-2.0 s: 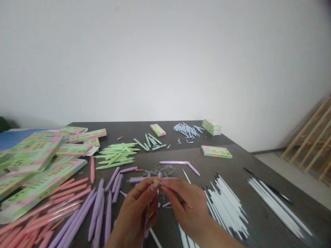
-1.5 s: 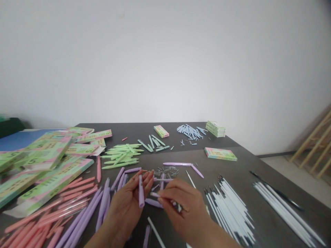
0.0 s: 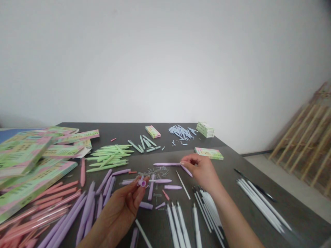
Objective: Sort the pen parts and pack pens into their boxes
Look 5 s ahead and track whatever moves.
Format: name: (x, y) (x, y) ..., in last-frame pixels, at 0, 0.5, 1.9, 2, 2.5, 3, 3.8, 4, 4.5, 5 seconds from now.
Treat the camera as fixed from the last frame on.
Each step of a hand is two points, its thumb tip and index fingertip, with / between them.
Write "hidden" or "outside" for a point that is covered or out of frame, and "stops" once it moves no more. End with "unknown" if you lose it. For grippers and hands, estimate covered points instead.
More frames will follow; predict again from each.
purple pen upper barrel: (142, 183) (141, 183) (147, 191) (147, 191) (145, 188) (141, 185) (137, 182) (137, 182) (134, 182) (137, 183)
white ink refill: (183, 185) (185, 189) (154, 192) (152, 192) (144, 192) (141, 190) (138, 186) (137, 186) (133, 185) (131, 184)
purple tapered lower barrel: (173, 187) (173, 187) (173, 187) (173, 187) (173, 187) (171, 187) (169, 187) (169, 187) (157, 187) (151, 188)
left hand: (139, 184)/(141, 178) (139, 183)/(140, 178) (146, 188)/(148, 182) (146, 188)/(148, 182) (142, 184)/(144, 180) (141, 183)/(144, 180) (136, 181)/(137, 178) (136, 181)/(137, 177) (134, 178)/(134, 177) (137, 181)/(139, 178)
right hand: (182, 163)/(180, 165) (181, 177)/(181, 178) (168, 205)/(162, 205) (165, 210)/(157, 207) (156, 207)/(146, 202) (150, 198)/(146, 199) (176, 186)/(172, 183) (176, 188)/(174, 188) (163, 192)/(156, 186) (159, 195)/(149, 188)

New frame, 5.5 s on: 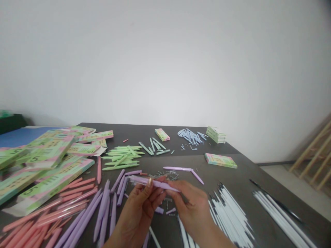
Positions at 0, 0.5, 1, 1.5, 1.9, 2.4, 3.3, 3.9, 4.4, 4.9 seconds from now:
purple pen upper barrel: (141, 180) (137, 180) (137, 179) (139, 177) (136, 186) (134, 193) (141, 186) (173, 185) (225, 157) (207, 162)
purple tapered lower barrel: (167, 187) (167, 183) (165, 182) (161, 186) (152, 206) (142, 231) (141, 210) (166, 201) hidden hidden
left hand: (155, 184)/(154, 182) (156, 182)/(155, 179) (154, 179)/(152, 178) (152, 180)/(152, 178) (138, 166)/(152, 169) (137, 170)/(145, 179) unknown
right hand: (172, 191)/(166, 186) (172, 182)/(170, 188) (171, 183)/(169, 185) (166, 186)/(167, 199) (155, 208)/(153, 223) (142, 238)/(144, 244) (140, 237)/(140, 232) (167, 201)/(164, 197) (220, 168)/(220, 167) (207, 170)/(208, 166)

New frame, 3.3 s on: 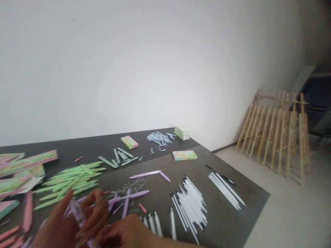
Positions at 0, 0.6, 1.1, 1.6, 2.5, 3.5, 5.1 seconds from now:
purple pen upper barrel: (79, 216) (110, 201) (178, 155) (171, 163) stops
purple tapered lower barrel: (92, 243) (125, 218) hidden hidden hidden (179, 175) (179, 175)
purple open barrel tube: (165, 176) (165, 176) (165, 176) (165, 176) (163, 174) (125, 216) (103, 235)
purple click pen: (145, 174) (145, 174) (145, 174) (145, 174) (145, 174) (145, 174) (131, 217)
right hand: outside (123, 218)/(121, 215) (181, 165)/(182, 164) (174, 169)/(176, 165) (165, 175)/(166, 171) (126, 228)/(127, 237) (135, 191)/(134, 188)

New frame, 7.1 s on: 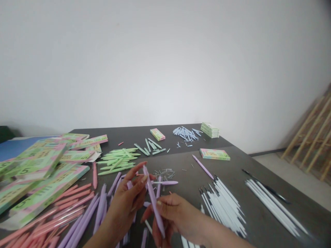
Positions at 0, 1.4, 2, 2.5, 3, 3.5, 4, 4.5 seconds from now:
purple open barrel tube: (130, 186) hidden hidden (135, 185) (135, 193) (133, 187) (122, 176) (116, 174)
purple click pen: (154, 200) (162, 176) (270, 214) (264, 209) (269, 217) stops
purple pen upper barrel: hidden hidden hidden hidden hidden hidden (142, 180) (142, 171)
right hand: (157, 199)/(146, 219) (171, 186)/(171, 185) (281, 224)/(276, 223) (272, 217)/(271, 214) (211, 218)/(202, 210) (170, 185)/(168, 181) (169, 184)/(168, 184) (169, 184)/(168, 185)

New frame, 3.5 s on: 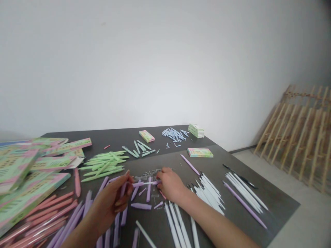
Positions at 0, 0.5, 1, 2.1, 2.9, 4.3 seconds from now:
purple open barrel tube: (123, 189) (111, 180) (104, 178) (114, 187) (110, 183) (127, 191)
purple lower barrel with refill: (153, 183) (154, 183) (154, 181) (148, 189) (155, 190) (167, 183)
purple pen upper barrel: hidden (132, 183) (132, 173) (132, 178) (131, 178) (143, 187)
left hand: (131, 174)/(133, 186) (126, 173)/(121, 185) (121, 168)/(118, 167) (134, 175)/(132, 174) (128, 171)/(125, 181) (143, 180)/(142, 179)
right hand: (160, 185)/(158, 181) (159, 184)/(158, 184) (159, 184)/(158, 185) (147, 191)/(148, 199) (150, 194)/(148, 194) (154, 178)/(141, 195)

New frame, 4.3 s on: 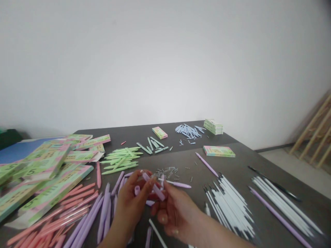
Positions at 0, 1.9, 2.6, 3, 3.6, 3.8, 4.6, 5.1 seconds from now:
purple pen upper barrel: (154, 187) hidden (146, 218) (143, 218) (145, 221) (146, 220) (148, 224) (145, 220)
small purple clicker plunger: (162, 182) (159, 207) (161, 195) (161, 192) (161, 190) (162, 188) (169, 188) (174, 179)
right hand: (165, 177)/(152, 194) (154, 199)/(150, 206) (163, 196)/(155, 198) (164, 196)/(162, 191) (166, 192)/(164, 191) (165, 195)/(162, 192) (167, 191)/(168, 189) (173, 183)/(172, 173)

